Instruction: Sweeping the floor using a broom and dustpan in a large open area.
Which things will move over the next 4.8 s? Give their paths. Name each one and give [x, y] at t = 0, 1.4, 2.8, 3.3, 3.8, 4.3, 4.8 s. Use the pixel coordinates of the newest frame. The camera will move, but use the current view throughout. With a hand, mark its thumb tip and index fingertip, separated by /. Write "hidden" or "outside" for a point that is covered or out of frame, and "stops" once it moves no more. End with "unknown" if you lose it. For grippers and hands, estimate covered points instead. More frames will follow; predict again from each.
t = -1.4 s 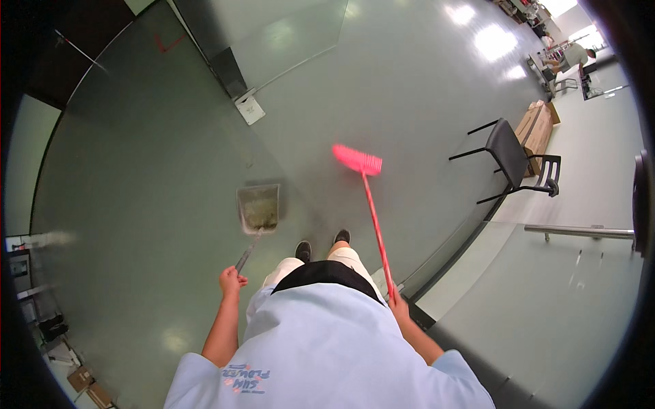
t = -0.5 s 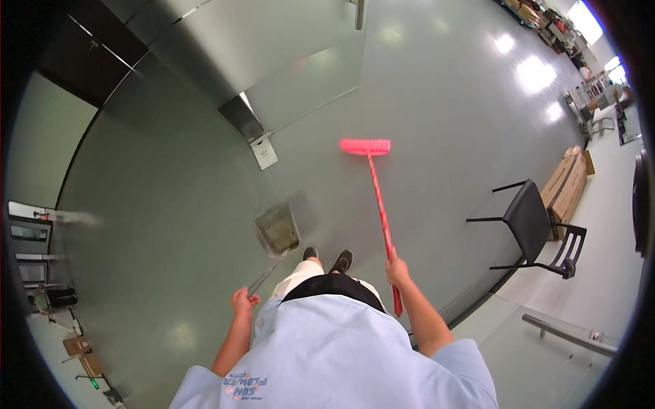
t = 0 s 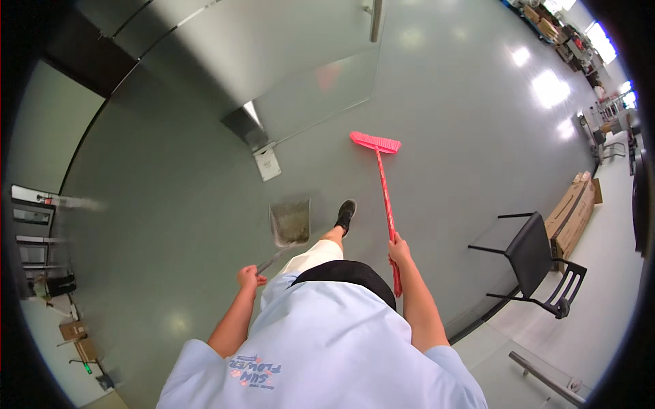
pink broom with red handle: [388, 202] [458, 109] [453, 46] [421, 30] [392, 29] [333, 20] [333, 33]
gray long-handled dustpan: [291, 224] [410, 109] [437, 59] [426, 49] [410, 51] [387, 44] [378, 42]
left hand: [256, 266]/[258, 266] [375, 131]/[373, 134] [438, 73]/[439, 76] [442, 67]/[442, 69] [426, 61]/[426, 63] [418, 48]/[418, 49] [406, 37]/[404, 38]
right hand: [393, 242]/[395, 234] [477, 146]/[475, 141] [496, 56]/[488, 53] [458, 27]/[449, 26] [430, 18]/[421, 18] [352, 10]/[346, 13] [349, 15]/[339, 18]

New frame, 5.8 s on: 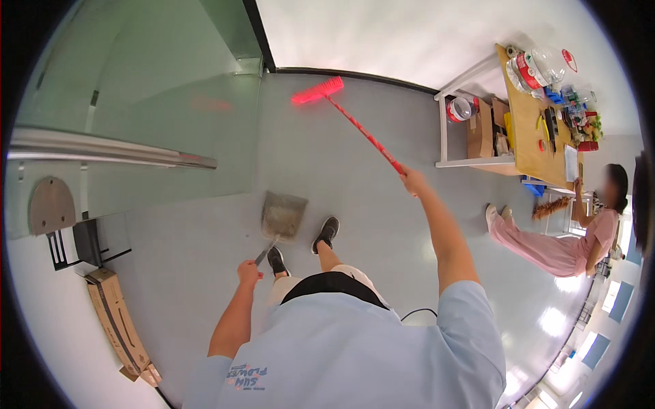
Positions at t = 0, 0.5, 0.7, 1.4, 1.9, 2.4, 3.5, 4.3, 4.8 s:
pink broom with red handle: [360, 128] [438, 155] [429, 180] [330, 277] [357, 295] [346, 291] [323, 336] [331, 360] [297, 388]
gray long-handled dustpan: [283, 218] [290, 213] [290, 216] [272, 241] [265, 259] [260, 268] [264, 275] [280, 290] [280, 301]
left hand: [254, 265]/[257, 261] [257, 265]/[258, 262] [255, 263]/[256, 260] [262, 262]/[263, 269] [243, 279]/[245, 280] [245, 289]/[245, 290] [245, 287]/[244, 285] [242, 291]/[245, 289] [244, 295]/[246, 292]
right hand: [404, 177]/[402, 165] [449, 196]/[448, 188] [433, 224]/[434, 216] [341, 345]/[350, 331] [367, 349]/[373, 337] [341, 343]/[353, 328] [316, 385]/[329, 372] [303, 387]/[319, 379] outside/[286, 406]

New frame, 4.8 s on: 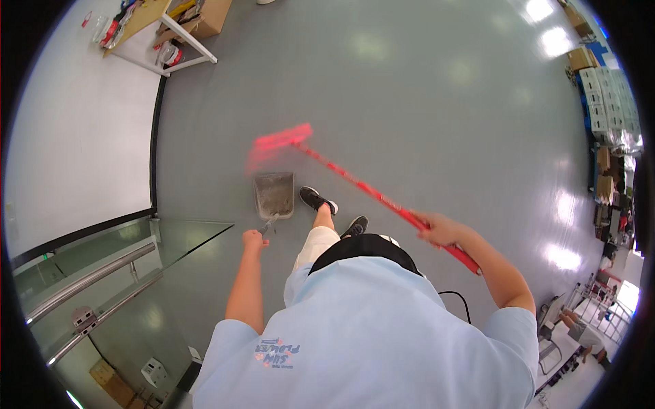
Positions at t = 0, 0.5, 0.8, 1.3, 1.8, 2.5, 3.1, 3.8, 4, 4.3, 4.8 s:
pink broom with red handle: [361, 185] [420, 156] [395, 223] [412, 243] [430, 202] [465, 164] [503, 87] [516, 66] [524, 59] [519, 78] [517, 24]
gray long-handled dustpan: [275, 196] [325, 172] [344, 168] [353, 167] [375, 155] [420, 90] [436, 47] [463, 27] [470, 23] [475, 16] [483, 6]
left hand: [259, 234]/[260, 232] [286, 205]/[287, 200] [315, 182]/[317, 180] [310, 180]/[312, 179] [325, 156]/[327, 158] [378, 102]/[377, 105] [407, 42]/[406, 47] [444, 23]/[443, 27] [454, 16]/[452, 19] [462, 13]/[460, 16] [474, 5]/[473, 8]
right hand: [426, 233]/[412, 209] [431, 201]/[431, 187] [419, 289]/[420, 267] [389, 331]/[404, 313] [407, 256]/[420, 248] [459, 237]/[465, 228] [505, 117]/[503, 117] [520, 87]/[519, 88] [529, 81]/[528, 83] [534, 111]/[533, 110] [529, 45]/[528, 46]

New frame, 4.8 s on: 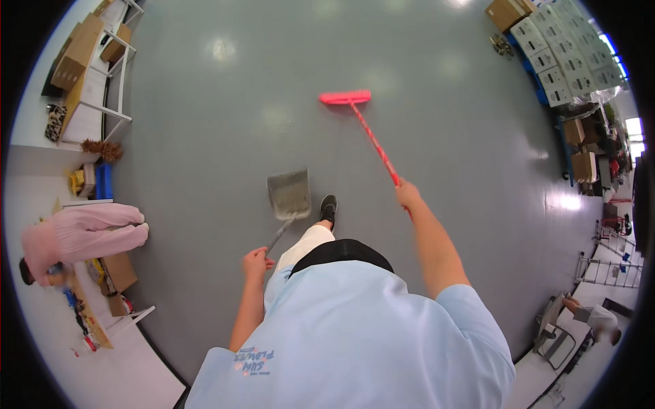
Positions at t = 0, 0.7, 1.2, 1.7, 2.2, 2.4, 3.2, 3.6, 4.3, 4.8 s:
pink broom with red handle: [375, 141] [413, 183] [401, 98] [391, 49] [379, 51] [399, 81] [420, 75] [434, 82] [434, 101] [485, 129]
gray long-handled dustpan: [290, 195] [316, 146] [342, 116] [341, 94] [336, 85] [333, 90] [345, 90] [352, 88] [367, 87] [376, 85]
left hand: [264, 251]/[268, 249] [288, 185]/[292, 184] [321, 149]/[323, 151] [333, 110]/[336, 115] [335, 103]/[339, 109] [333, 109]/[336, 114] [339, 112]/[338, 115] [342, 115]/[343, 119] [345, 98]/[343, 100] [349, 95]/[348, 98]
right hand: [402, 190]/[402, 188] [441, 256]/[446, 244] [439, 145]/[438, 130] [424, 73]/[420, 68] [412, 73]/[404, 61] [452, 101]/[435, 87] [458, 103]/[448, 87] [490, 115]/[477, 103] [480, 139]/[470, 128] [486, 155]/[488, 150]

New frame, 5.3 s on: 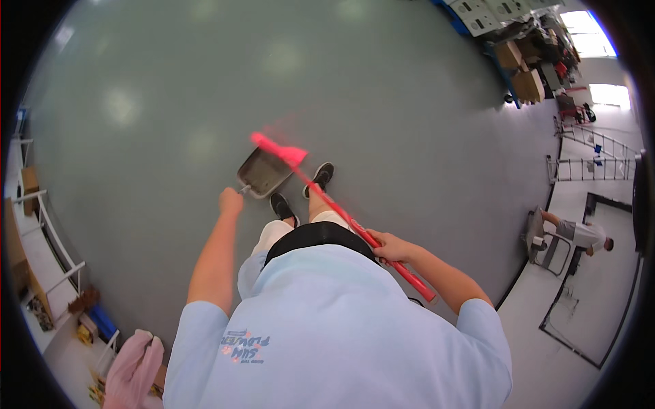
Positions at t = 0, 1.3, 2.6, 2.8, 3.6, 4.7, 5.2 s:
pink broom with red handle: [336, 207] [414, 118] [461, 53] [464, 58] [476, 19] [471, 11] [462, 21]
gray long-handled dustpan: [264, 172] [306, 98] [411, 32] [418, 30] [426, 15] [419, 17] [416, 15]
left hand: [238, 197]/[236, 198] [266, 126]/[265, 130] [391, 33]/[387, 37] [400, 30]/[396, 34] [418, 18]/[417, 22] [413, 23]/[412, 26] [415, 24]/[414, 28]
right hand: [377, 254]/[367, 232] [412, 147]/[418, 139] [470, 83]/[469, 79] [472, 80]/[472, 75] [487, 37]/[485, 34] [501, 33]/[493, 29] [493, 40]/[484, 33]

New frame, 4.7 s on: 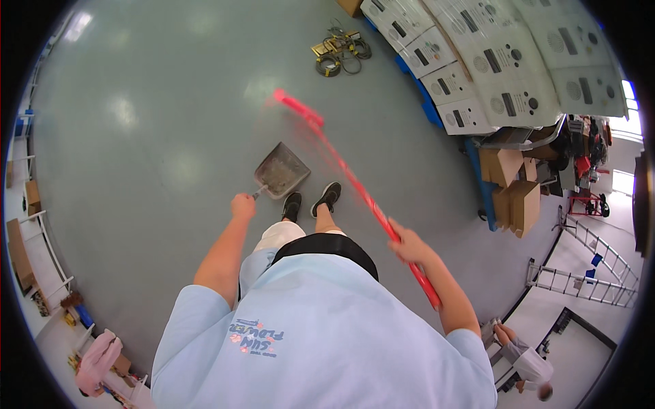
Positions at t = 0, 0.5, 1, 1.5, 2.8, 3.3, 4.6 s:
pink broom with red handle: [354, 180] [330, 199] [291, 145] [291, 208] [273, 163] [214, 140] [233, 44]
gray long-handled dustpan: [280, 173] [267, 177] [253, 185] [238, 200] [243, 202] [202, 192] [208, 159]
left hand: [251, 199]/[252, 201] [248, 206]/[250, 208] [236, 224]/[241, 225] [234, 224]/[239, 225] [235, 242]/[240, 240] [207, 223]/[213, 222] [193, 203]/[194, 205]
right hand: [393, 244]/[393, 219] [372, 249]/[371, 223] [325, 180]/[320, 157] [355, 241]/[342, 217] [343, 174]/[320, 159] [256, 139]/[241, 131] [272, 60]/[272, 54]

